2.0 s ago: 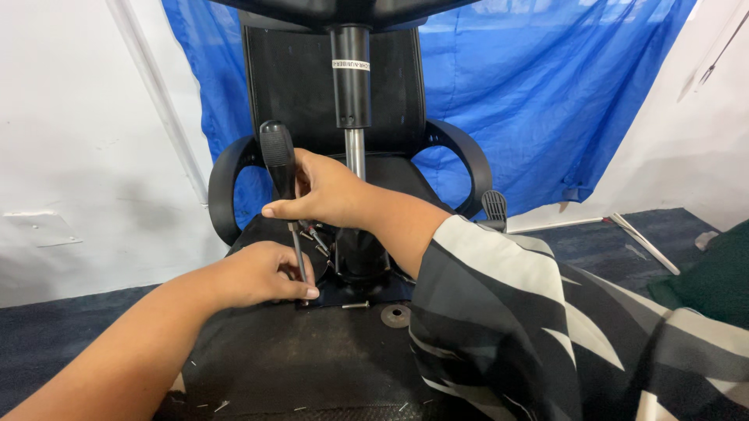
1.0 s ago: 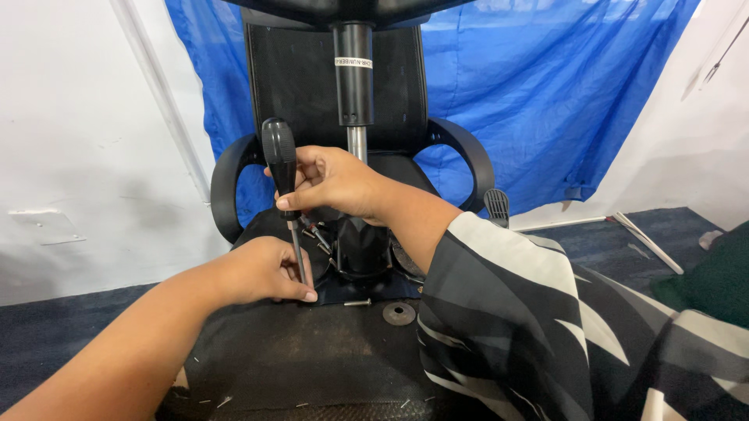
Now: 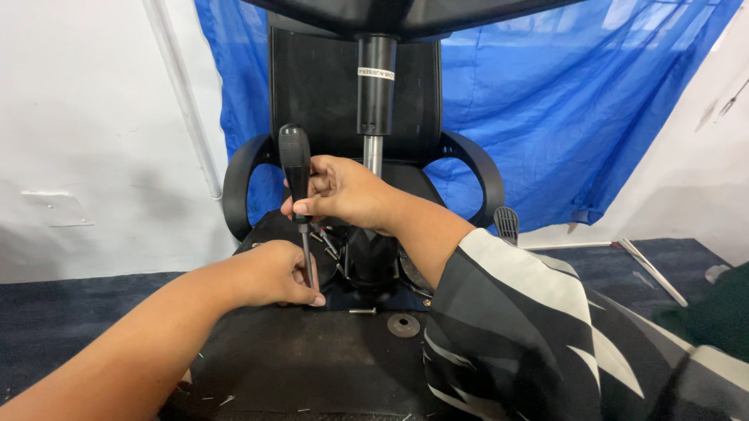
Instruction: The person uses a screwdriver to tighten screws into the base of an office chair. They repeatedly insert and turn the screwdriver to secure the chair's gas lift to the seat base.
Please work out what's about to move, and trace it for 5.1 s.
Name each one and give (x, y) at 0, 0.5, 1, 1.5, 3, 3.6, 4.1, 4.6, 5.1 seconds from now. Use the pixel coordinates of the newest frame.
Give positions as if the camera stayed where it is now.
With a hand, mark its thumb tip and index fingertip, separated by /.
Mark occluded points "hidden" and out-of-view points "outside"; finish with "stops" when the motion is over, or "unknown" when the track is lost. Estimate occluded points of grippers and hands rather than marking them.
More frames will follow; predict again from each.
black-handled screwdriver: (301, 210) (303, 210) (300, 203) (296, 208) (305, 209) (305, 207) (303, 206) (312, 197) (312, 202)
left hand: (318, 306)/(307, 298) (322, 298)/(320, 291) (308, 195)/(291, 192) (298, 200)/(287, 203) (308, 213)/(313, 205) (311, 213)/(321, 198) (307, 217)/(312, 212) (315, 279)/(312, 264) (315, 308)/(314, 298)
right hand: (297, 208)/(288, 177) (285, 223)/(290, 169) (285, 223)/(287, 189) (300, 208)/(290, 156) (287, 195)/(291, 179) (295, 195)/(288, 190) (285, 201)/(292, 194) (297, 175)/(299, 181) (298, 177)/(299, 183)

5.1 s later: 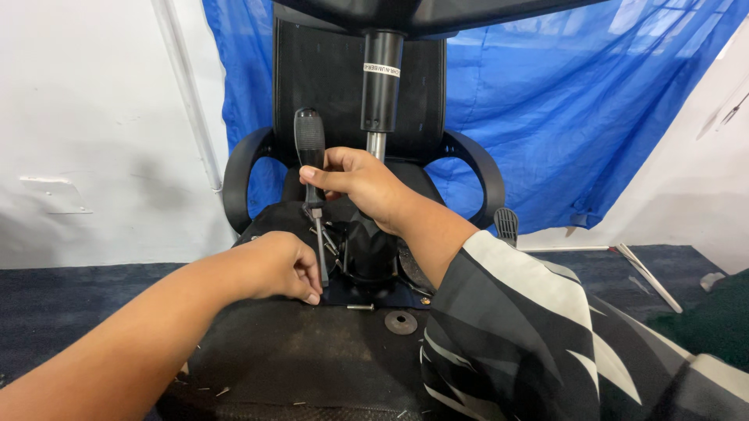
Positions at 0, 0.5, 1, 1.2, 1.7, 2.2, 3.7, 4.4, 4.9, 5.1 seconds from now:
black-handled screwdriver: (315, 196) (304, 209) (304, 203) (303, 208) (307, 204) (310, 199) (304, 199) (304, 203) stops
left hand: (314, 303)/(314, 293) (310, 294)/(311, 285) (308, 297)/(305, 288) (310, 298)/(306, 289) (312, 296)/(306, 282) (320, 290)/(312, 277) (318, 297)/(312, 288) (317, 295)/(310, 286) stops
right hand: (303, 171)/(303, 176) (291, 192)/(300, 193) (299, 186)/(296, 183) (295, 193)/(289, 188) (307, 181)/(300, 152) (311, 177)/(307, 151) (286, 203)/(312, 180) (302, 198)/(291, 159) (295, 199)/(285, 167) (295, 202)/(284, 172)

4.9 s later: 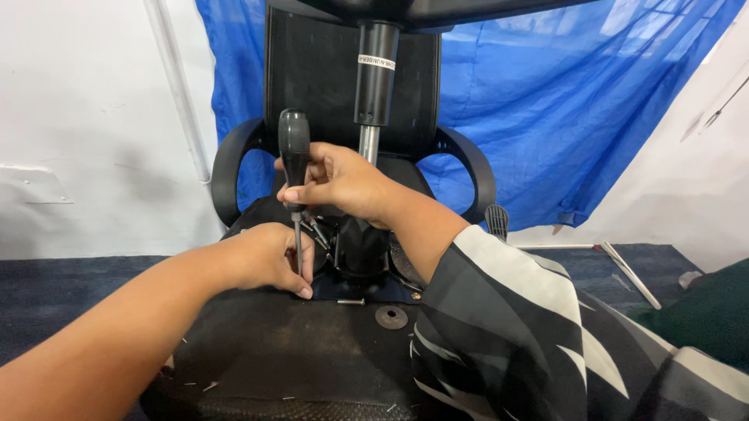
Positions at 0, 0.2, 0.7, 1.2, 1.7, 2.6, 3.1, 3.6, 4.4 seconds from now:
black-handled screwdriver: (295, 199) (297, 201) (296, 201) (296, 200) (310, 184) (300, 198) stops
right hand: (290, 194)/(280, 162) (290, 197)/(278, 167) (292, 198)/(277, 169) (280, 208)/(285, 162) (295, 165)/(304, 162) (280, 200)/(295, 179) (287, 189)/(290, 171) (298, 195)/(284, 167) (291, 195)/(284, 161)

